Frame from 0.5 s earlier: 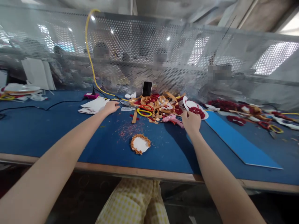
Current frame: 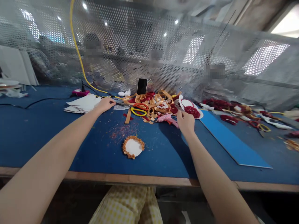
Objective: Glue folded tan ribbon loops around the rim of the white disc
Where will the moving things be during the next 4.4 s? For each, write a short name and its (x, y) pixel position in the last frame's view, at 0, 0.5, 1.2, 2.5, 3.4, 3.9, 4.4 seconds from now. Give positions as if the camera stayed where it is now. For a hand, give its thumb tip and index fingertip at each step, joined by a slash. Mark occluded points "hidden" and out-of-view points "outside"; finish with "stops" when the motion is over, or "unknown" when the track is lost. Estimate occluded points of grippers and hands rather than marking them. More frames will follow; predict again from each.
pink hot glue gun: (167, 119) (167, 119) (167, 119) (167, 119) (166, 119) (165, 111) (166, 111)
left hand: (115, 104)/(115, 106) (119, 100)/(118, 101) (116, 105)/(115, 103) (116, 131)/(118, 132) (126, 118)/(130, 117) (133, 120)/(138, 120) (140, 118)/(142, 119)
right hand: (179, 111)/(175, 117) (179, 111)/(175, 116) (177, 111)/(173, 116) (176, 111)/(173, 114) (169, 123)/(173, 124) (167, 118)/(170, 111) (168, 117)/(170, 110)

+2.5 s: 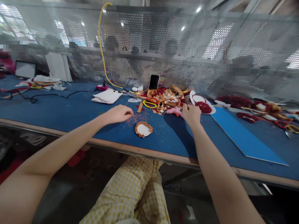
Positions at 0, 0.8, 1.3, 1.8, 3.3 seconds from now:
pink hot glue gun: (175, 111) (175, 111) (174, 104) (175, 104) (176, 106)
left hand: (131, 117)/(132, 118) (139, 108)/(142, 108) (144, 110)/(149, 111) (150, 110)/(152, 111) (147, 106)/(148, 108)
right hand: (185, 105)/(182, 108) (177, 116)/(182, 117) (176, 110)/(180, 104) (177, 110)/(180, 104) (176, 113)/(179, 109)

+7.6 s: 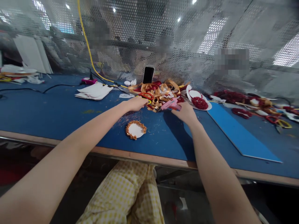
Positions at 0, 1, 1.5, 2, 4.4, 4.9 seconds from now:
left hand: (142, 107)/(145, 108) (142, 106)/(142, 108) (143, 106)/(143, 108) (139, 106)/(141, 108) (113, 103)/(118, 100) (116, 106)/(118, 108)

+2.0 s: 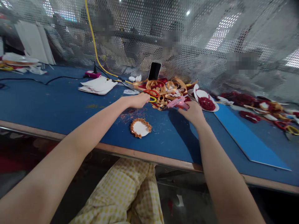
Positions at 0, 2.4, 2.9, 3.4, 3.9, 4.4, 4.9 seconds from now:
pink hot glue gun: (178, 103) (177, 102) (174, 103) stops
left hand: (144, 104)/(146, 106) (118, 99)/(122, 96) (120, 103)/(122, 104) (114, 95)/(115, 95) (113, 97)/(112, 100) (111, 103)/(113, 104) (117, 103)/(117, 105)

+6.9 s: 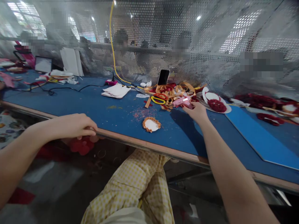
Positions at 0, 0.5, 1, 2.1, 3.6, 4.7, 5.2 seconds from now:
pink hot glue gun: (183, 101) (186, 99) (189, 99) (179, 106) (174, 109) (183, 105) (179, 109)
small tan ribbon piece: hidden hidden (171, 107) (165, 121) stops
left hand: (97, 130)/(99, 135) (156, 108)/(156, 110) (169, 112)/(168, 111) (158, 114)/(161, 119) (156, 118)/(163, 123) (157, 117)/(162, 122) (163, 118)/(164, 119)
right hand: (183, 108)/(188, 109) (184, 106)/(188, 105) (187, 106)/(191, 103) (181, 114)/(185, 112) (178, 115)/(182, 114) (186, 111)/(186, 104) (183, 108)/(181, 104)

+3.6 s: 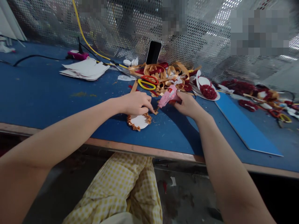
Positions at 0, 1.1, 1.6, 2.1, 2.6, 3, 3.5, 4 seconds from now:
pink hot glue gun: (169, 96) (179, 91) (174, 96) (185, 99) stops
left hand: (145, 108)/(153, 114) (146, 108)/(152, 113) (154, 108)/(155, 109) (155, 104)/(152, 108) (148, 87)/(145, 93) (123, 81)/(121, 85) (143, 100)/(149, 105) (145, 109)/(151, 116)
right hand: (171, 103)/(176, 102) (180, 98)/(181, 90) (177, 95)/(175, 89) (159, 113)/(159, 113) (158, 112)/(157, 113) (158, 111)/(158, 113) (156, 115)/(158, 114) (157, 112)/(163, 114)

